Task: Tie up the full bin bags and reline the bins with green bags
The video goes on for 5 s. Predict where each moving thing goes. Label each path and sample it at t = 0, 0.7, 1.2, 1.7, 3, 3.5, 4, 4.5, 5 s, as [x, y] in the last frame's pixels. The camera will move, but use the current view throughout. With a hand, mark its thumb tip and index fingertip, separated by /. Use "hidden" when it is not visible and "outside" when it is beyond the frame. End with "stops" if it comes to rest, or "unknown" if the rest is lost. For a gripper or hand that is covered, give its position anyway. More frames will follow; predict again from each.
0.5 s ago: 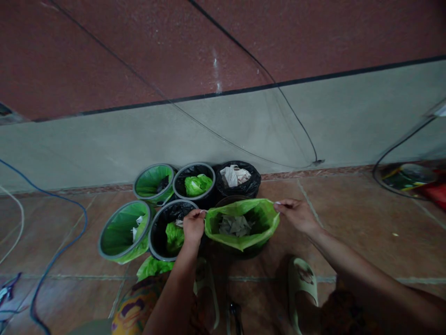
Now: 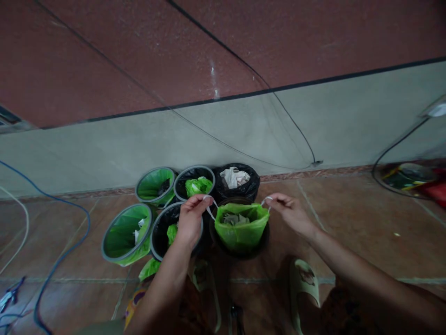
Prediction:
filled green drawstring bin bag: [241, 229] [239, 228] [238, 234] [240, 232] [241, 236] [246, 234] [244, 238] [243, 237] [248, 231]
left hand: [213, 199]/[212, 201] [240, 197]/[238, 199] [241, 197]/[243, 198] [238, 208]/[241, 215] [244, 210]/[245, 219] [242, 221]/[250, 220] [246, 216]/[249, 213] [242, 216]/[243, 218] [242, 215]/[243, 220]
right hand: [266, 199]/[267, 204] [250, 193]/[249, 198] [237, 203]/[240, 213] [249, 188]/[251, 191] [248, 215]/[247, 219] [252, 210]/[244, 209] unknown

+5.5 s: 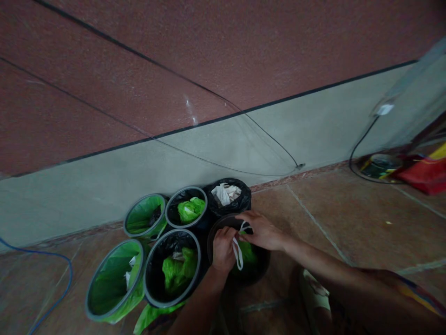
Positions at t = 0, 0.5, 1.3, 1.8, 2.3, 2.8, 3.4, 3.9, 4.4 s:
left hand: [236, 235]/[239, 240] [235, 238]/[238, 245] [234, 228]/[234, 230] [245, 234]/[245, 240] [240, 235]/[240, 238] [238, 232]/[236, 232] [237, 239]/[239, 239] [235, 235]/[238, 235] [237, 236]/[238, 241]
right hand: [242, 234]/[237, 221] [248, 230]/[250, 237] [240, 232]/[235, 234] [240, 224]/[232, 220] [244, 244]/[239, 240] [245, 231]/[245, 236] [248, 237]/[239, 234] unknown

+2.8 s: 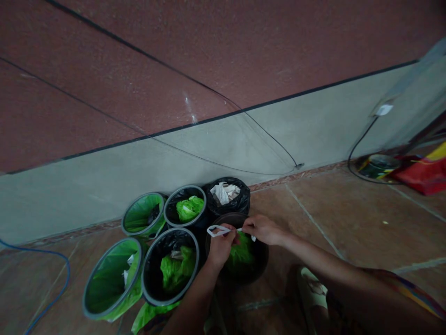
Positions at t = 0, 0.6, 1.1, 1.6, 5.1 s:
filled green drawstring bin bag: [241, 254] [243, 257] [244, 258] [244, 259] [247, 245]
left hand: [237, 231]/[235, 231] [236, 238]/[238, 239] [234, 235]/[236, 234] [236, 236]/[237, 240] [245, 228]/[229, 205]

